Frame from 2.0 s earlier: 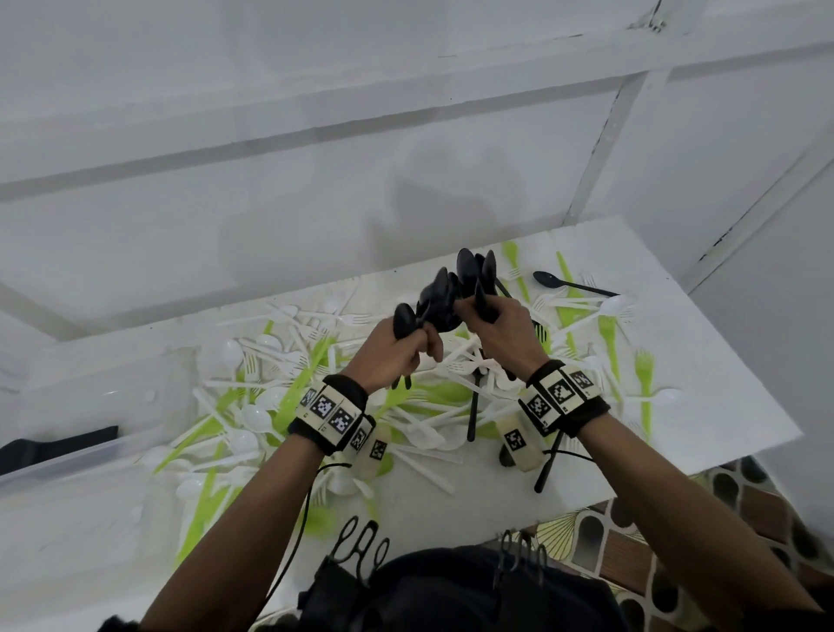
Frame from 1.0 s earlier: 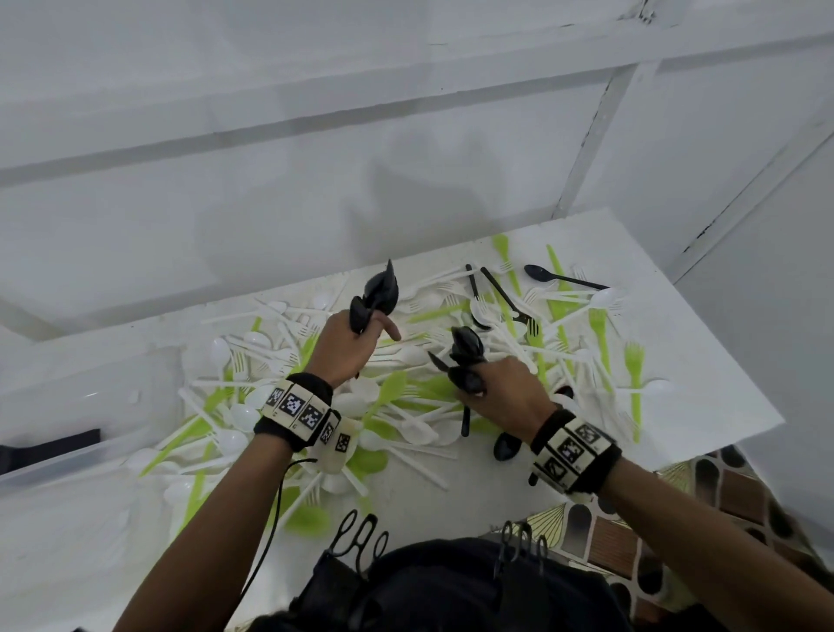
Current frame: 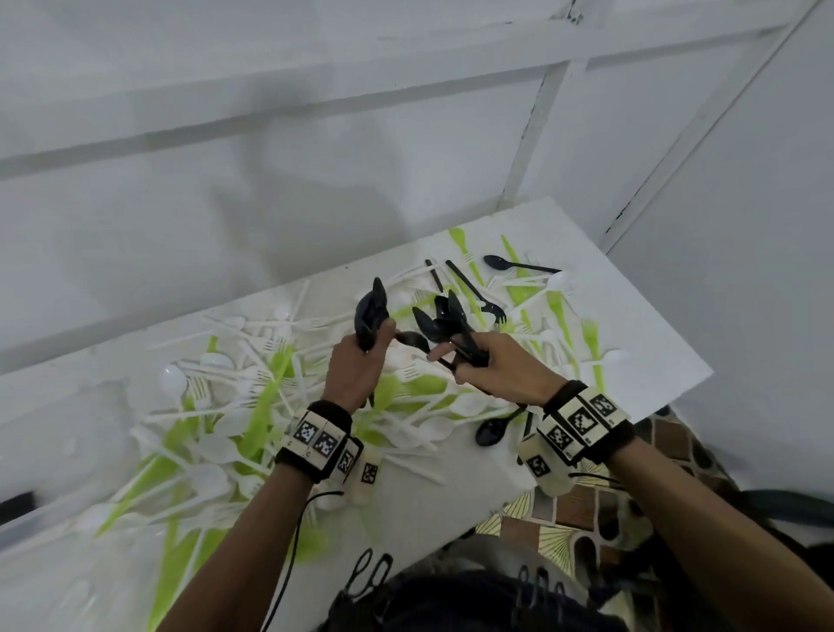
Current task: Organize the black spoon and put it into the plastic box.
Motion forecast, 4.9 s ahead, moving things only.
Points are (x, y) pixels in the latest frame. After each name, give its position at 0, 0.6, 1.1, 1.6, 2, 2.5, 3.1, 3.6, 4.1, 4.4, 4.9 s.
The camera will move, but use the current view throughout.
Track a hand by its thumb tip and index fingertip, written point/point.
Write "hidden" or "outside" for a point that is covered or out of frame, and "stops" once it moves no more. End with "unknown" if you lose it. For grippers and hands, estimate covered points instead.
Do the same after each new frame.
bunch of black spoons: (370, 319) (408, 310) (522, 384) (514, 373) (465, 337) (431, 346) (412, 330) (417, 303) (451, 265) (430, 271) (426, 251)
bunch of black spoons: (452, 332) (485, 332) (540, 301) (562, 316) (551, 325) (478, 405) (484, 368) (520, 282) (525, 267) (481, 256) (503, 239)
black plastic spoon: (476, 291) (476, 291) (476, 291) (476, 291) (476, 291) (476, 291) (476, 291) (476, 291) (476, 291) (476, 291) (494, 283)
left hand: (392, 319)/(387, 356) (440, 313)/(440, 334) (531, 399)/(517, 429) (513, 398)/(498, 408) (473, 367)/(468, 379) (439, 382)/(453, 387) (433, 332)/(417, 380) (438, 308)/(419, 351) (457, 283)/(438, 299) (439, 288)/(422, 305) (442, 267)/(423, 291)
right hand: (462, 371)/(433, 360) (483, 358)/(485, 355) (544, 320)/(536, 322) (560, 330)/(553, 335) (548, 350)/(563, 355) (518, 408)/(498, 410) (511, 374)/(494, 378) (508, 297)/(510, 306) (514, 284)/(527, 300) (474, 276)/(488, 278) (492, 258)/(502, 268)

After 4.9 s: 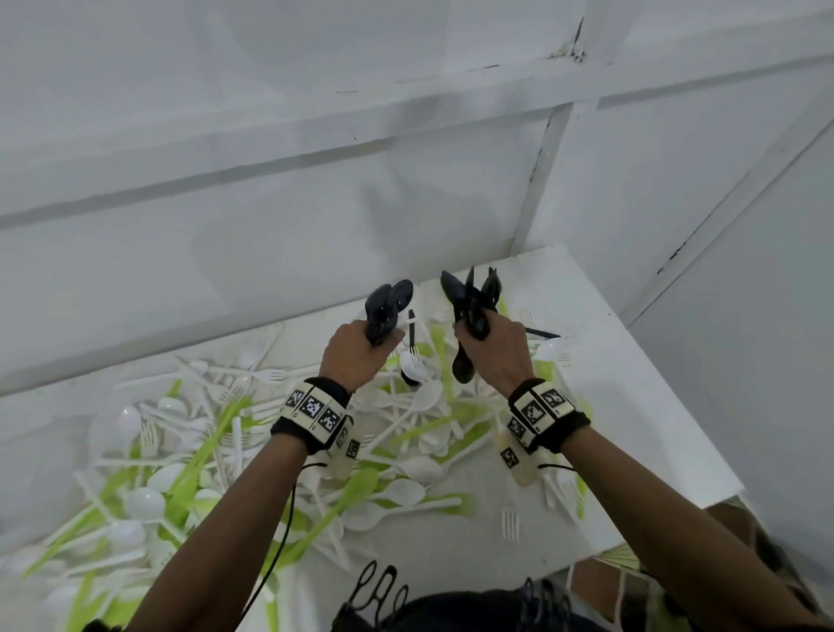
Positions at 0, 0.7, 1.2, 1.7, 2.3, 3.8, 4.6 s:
bunch of black spoons: (383, 314) (426, 332) (395, 304) (401, 286) (428, 350) (375, 351) (175, 408)
bunch of black spoons: (473, 305) (522, 332) (533, 312) (489, 323) (529, 323) (462, 302) (242, 382)
black plastic spoon: (463, 352) (477, 341) (449, 338) hidden hidden hidden hidden
black plastic spoon: (412, 339) (412, 339) (412, 339) (412, 339) (416, 374) hidden hidden
left hand: (401, 332)/(376, 358) (447, 361)/(438, 364) (408, 321)/(394, 342) (417, 302)/(403, 324) (414, 355)/(404, 355) (384, 372)/(371, 397) (193, 401)/(218, 412)
right hand: (460, 325)/(469, 338) (501, 332)/(496, 339) (499, 337)/(522, 300) (476, 345)/(484, 349) (516, 345)/(525, 352) (462, 322)/(466, 323) (210, 401)/(229, 410)

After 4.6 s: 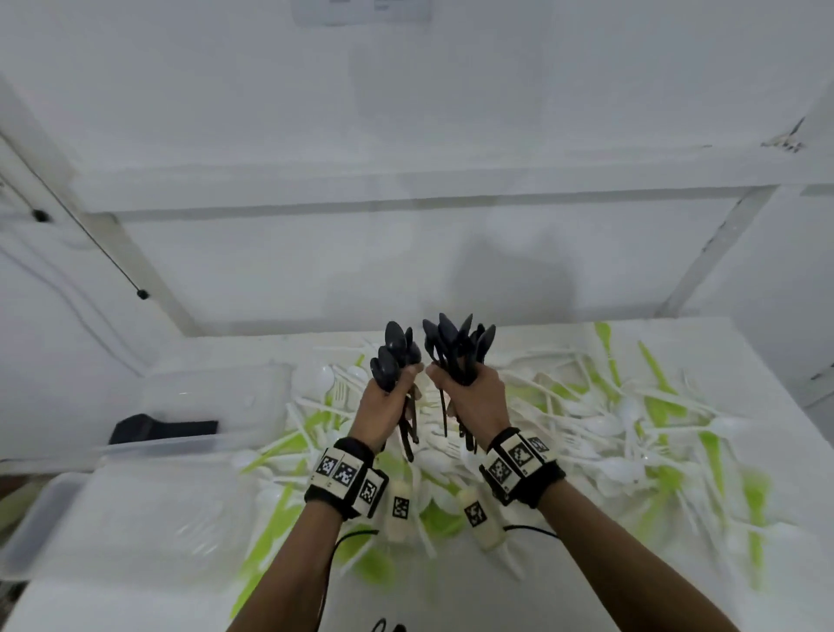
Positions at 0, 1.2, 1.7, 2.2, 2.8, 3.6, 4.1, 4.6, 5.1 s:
bunch of black spoons: (396, 367) (389, 366) (390, 370) (382, 373) (377, 382) (386, 384) (389, 378) (398, 384) (392, 388)
bunch of black spoons: (457, 358) (449, 354) (450, 358) (441, 362) (441, 363) (442, 369) (439, 363) (442, 372) (438, 366)
left hand: (413, 365)/(424, 380) (402, 370)/(414, 383) (405, 364)/(411, 371) (393, 370)/(406, 387) (389, 378)/(403, 386) (402, 381)/(416, 397) (407, 377)/(416, 397) (409, 382)/(408, 412) (409, 394)/(417, 398)
right hand: (431, 367)/(440, 379) (421, 363)/(424, 374) (419, 369)/(422, 384) (416, 378)/(416, 383) (424, 377)/(427, 380) (421, 386)/(419, 389) (423, 378)/(425, 384) (419, 380)/(419, 386) (418, 371)/(420, 392)

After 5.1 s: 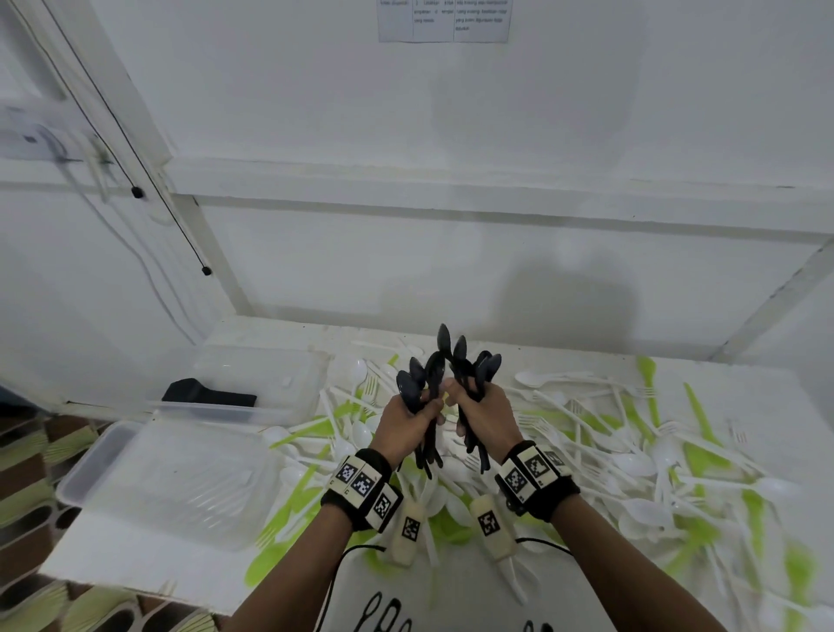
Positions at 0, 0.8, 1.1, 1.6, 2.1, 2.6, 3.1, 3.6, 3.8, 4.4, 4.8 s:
bunch of black spoons: (421, 391) (405, 382) (378, 370) (403, 384) (397, 386) (410, 391) (400, 391) (420, 395) (422, 395) (419, 389) (414, 384)
bunch of black spoons: (469, 377) (450, 386) (449, 401) (458, 377) (448, 389) (471, 388) (471, 384) (467, 400) (469, 401) (458, 410) (453, 411)
left hand: (437, 399)/(444, 405) (425, 385)/(425, 403) (391, 366)/(404, 374) (423, 380)/(420, 393) (418, 387)/(419, 394) (424, 388)/(433, 400) (419, 389)/(422, 401) (437, 399)/(439, 404) (437, 399)/(440, 409) (438, 394)/(433, 407) (431, 383)/(422, 409)
right hand: (449, 378)/(448, 399) (440, 411)/(429, 408) (444, 423)/(428, 422) (445, 395)/(431, 387) (430, 406)/(423, 399) (444, 396)/(439, 392) (462, 403)/(443, 389) (458, 410)/(449, 407) (456, 419)/(454, 412) (447, 430)/(443, 419) (437, 422)/(431, 419)

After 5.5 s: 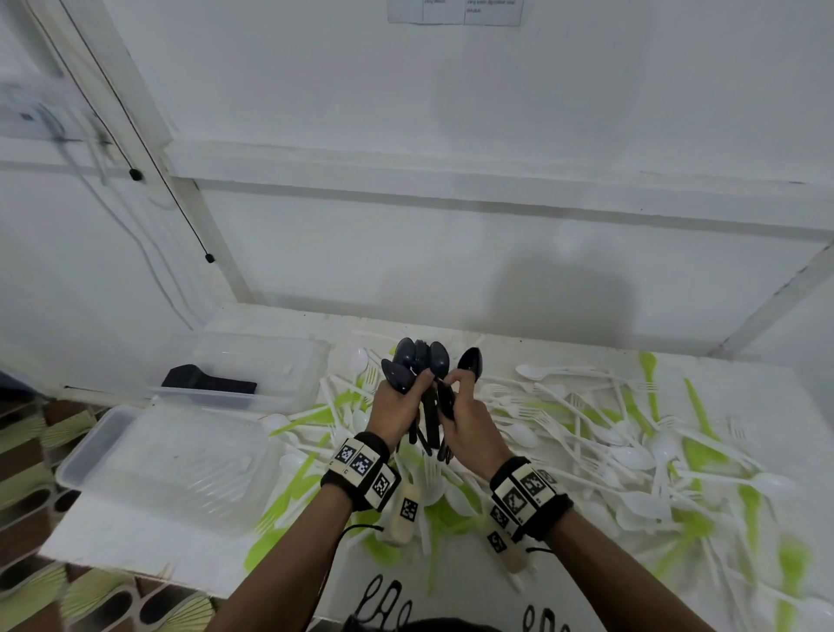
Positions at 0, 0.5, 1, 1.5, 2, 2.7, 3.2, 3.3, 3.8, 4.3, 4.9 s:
bunch of black spoons: (417, 374) (422, 377) (416, 380) (405, 378) (408, 387) (410, 393) (405, 400) (405, 401) (396, 384) (404, 387) (412, 397)
bunch of black spoons: (455, 386) (465, 385) (463, 384) (457, 391) (475, 383) (457, 387) (430, 406) (433, 407) (478, 370) (476, 364) (454, 364)
left hand: (429, 371)/(431, 386) (438, 374)/(437, 403) (430, 386)/(438, 397) (420, 374)/(429, 390) (424, 386)/(438, 397) (426, 392)/(437, 400) (435, 403)/(436, 418) (436, 411)/(442, 420) (414, 390)/(430, 390) (420, 390)/(428, 376) (434, 392)/(444, 404)
right hand: (442, 406)/(441, 382) (448, 389)/(447, 383) (448, 388)/(438, 376) (441, 400)/(437, 357) (450, 374)/(445, 374) (451, 394)/(456, 381) (428, 387)/(428, 392) (423, 395)/(434, 390) (471, 357)/(479, 351) (459, 352)/(484, 347) (437, 360)/(460, 349)

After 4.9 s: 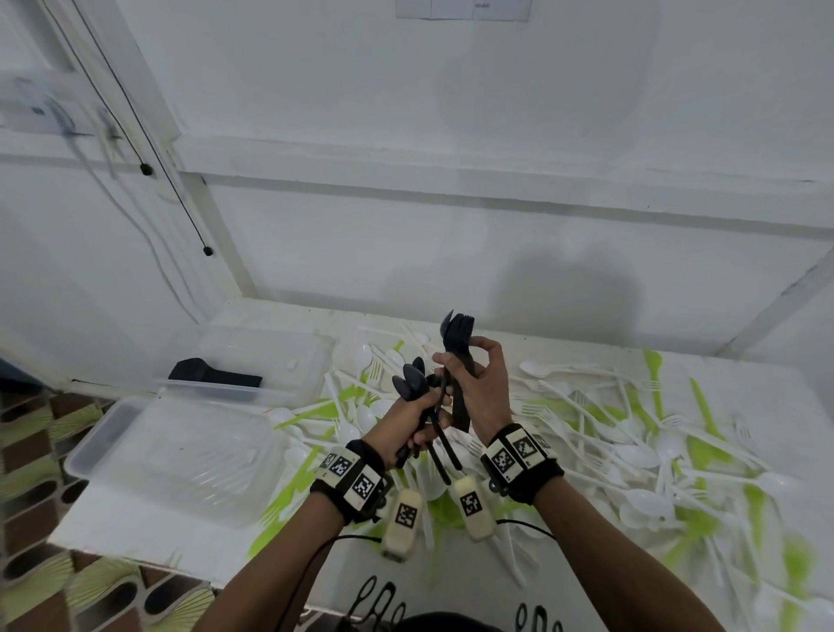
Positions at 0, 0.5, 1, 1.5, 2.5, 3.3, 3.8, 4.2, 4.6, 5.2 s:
bunch of black spoons: (417, 392) (407, 384) (417, 380) (418, 376) (423, 392) (426, 380) (425, 372) (426, 382) (417, 371) (412, 383)
bunch of black spoons: (459, 360) (488, 360) (472, 374) (491, 369) (474, 356) (463, 370) (474, 369) (463, 372) (465, 371) (484, 358)
left hand: (439, 387)/(449, 399) (420, 405)/(423, 403) (432, 400)/(445, 390) (429, 383)/(445, 386) (442, 402)/(442, 414) (441, 383)/(455, 384) (433, 388)/(433, 397) (444, 386)/(445, 409) (433, 374)/(435, 396) (429, 379)/(444, 378)
right hand: (442, 355)/(465, 344) (476, 346)/(493, 338) (451, 368)/(473, 354) (481, 345)/(504, 353) (456, 347)/(481, 336) (454, 357)/(470, 348) (462, 360)/(483, 347) (449, 358)/(477, 347) (451, 363)/(473, 348) (467, 345)/(494, 336)

